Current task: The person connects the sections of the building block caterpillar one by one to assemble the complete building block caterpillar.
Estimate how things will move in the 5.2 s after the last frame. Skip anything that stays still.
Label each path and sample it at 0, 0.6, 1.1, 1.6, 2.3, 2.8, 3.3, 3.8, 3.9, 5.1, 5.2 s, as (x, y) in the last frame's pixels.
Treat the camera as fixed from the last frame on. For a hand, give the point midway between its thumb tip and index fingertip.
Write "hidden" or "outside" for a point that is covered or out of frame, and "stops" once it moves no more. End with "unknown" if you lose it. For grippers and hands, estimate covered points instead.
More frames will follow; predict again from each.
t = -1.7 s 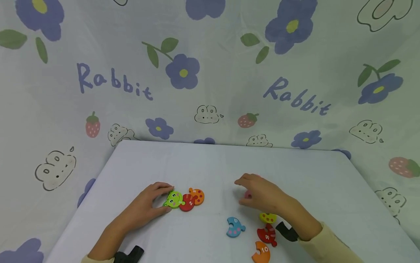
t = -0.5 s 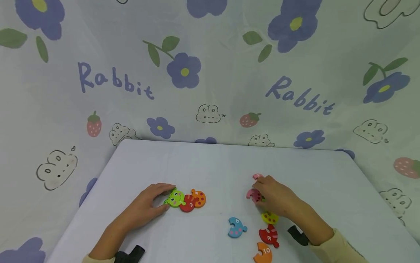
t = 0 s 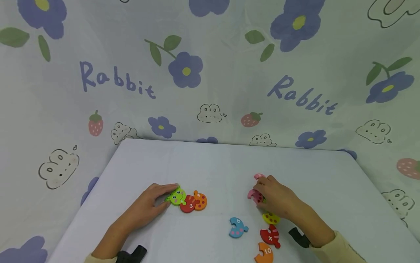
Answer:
pink spotted caterpillar block: (255, 195) (255, 195) (253, 194) (248, 193) (236, 194) (230, 195) (224, 194) (221, 195) (220, 195) (208, 192) (207, 192)
right hand: (254, 203) (253, 202) (252, 201) (245, 199) (233, 199) (227, 200) (222, 199) (218, 200) (217, 200) (204, 196) (203, 196)

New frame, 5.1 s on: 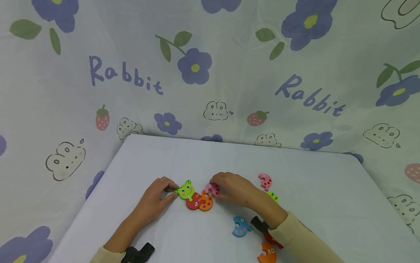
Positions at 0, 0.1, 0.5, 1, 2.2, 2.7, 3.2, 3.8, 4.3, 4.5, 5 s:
right hand: (208, 194) (207, 193) (203, 193) (201, 195) (222, 198) (236, 204) (242, 220) (235, 235) (236, 235) (236, 235) (247, 227)

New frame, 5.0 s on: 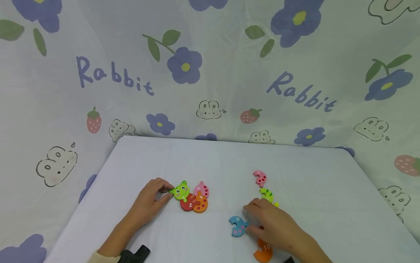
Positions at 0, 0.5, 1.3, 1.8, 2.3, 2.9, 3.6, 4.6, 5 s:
green striped caterpillar block: (266, 195) (266, 195) (267, 196) (267, 195) (267, 195) (265, 192) (254, 188) (224, 180) (216, 180)
right hand: (242, 224) (251, 212) (262, 203) (261, 202) (262, 201) (260, 198) (250, 194) (219, 185) (211, 185)

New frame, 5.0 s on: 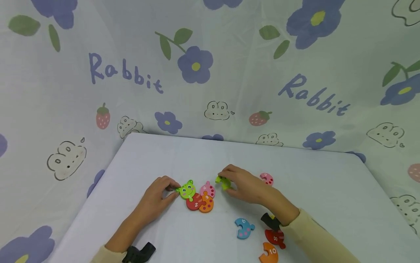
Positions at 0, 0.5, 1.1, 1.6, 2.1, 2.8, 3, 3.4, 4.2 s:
pink spotted caterpillar block: (207, 191) (207, 191) (207, 191) (207, 191) (207, 191) (208, 198) (207, 201) stops
green striped caterpillar block: (223, 182) (215, 180) (211, 181) (210, 182) (212, 184) (215, 190) (215, 193) stops
left hand: (174, 193) (174, 193) (174, 194) (174, 194) (174, 193) (182, 194) stops
right hand: (218, 186) (208, 183) (204, 185) (203, 187) (206, 189) (209, 194) (209, 198) (211, 201) (229, 216)

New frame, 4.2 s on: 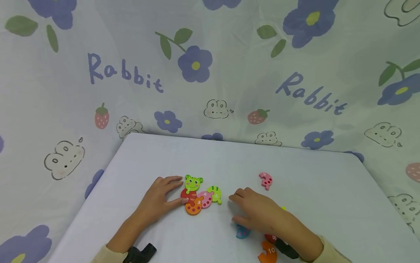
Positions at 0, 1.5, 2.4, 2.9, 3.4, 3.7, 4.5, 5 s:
blue caterpillar block: (243, 230) (243, 228) (244, 226) (240, 218) (236, 207) (234, 203) (226, 202) (222, 202)
right hand: (228, 214) (237, 234) (239, 233) (235, 224) (230, 213) (227, 208) (220, 205) (216, 206)

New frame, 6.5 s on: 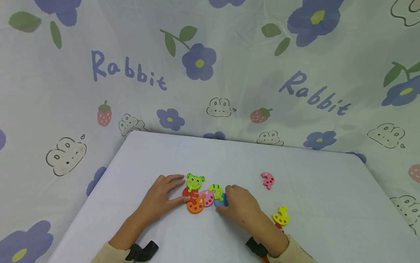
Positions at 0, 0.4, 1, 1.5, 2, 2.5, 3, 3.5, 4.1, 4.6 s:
right hand: (218, 206) (220, 203) (226, 206) (236, 208) (257, 215) (272, 226) (279, 225) (279, 222) stops

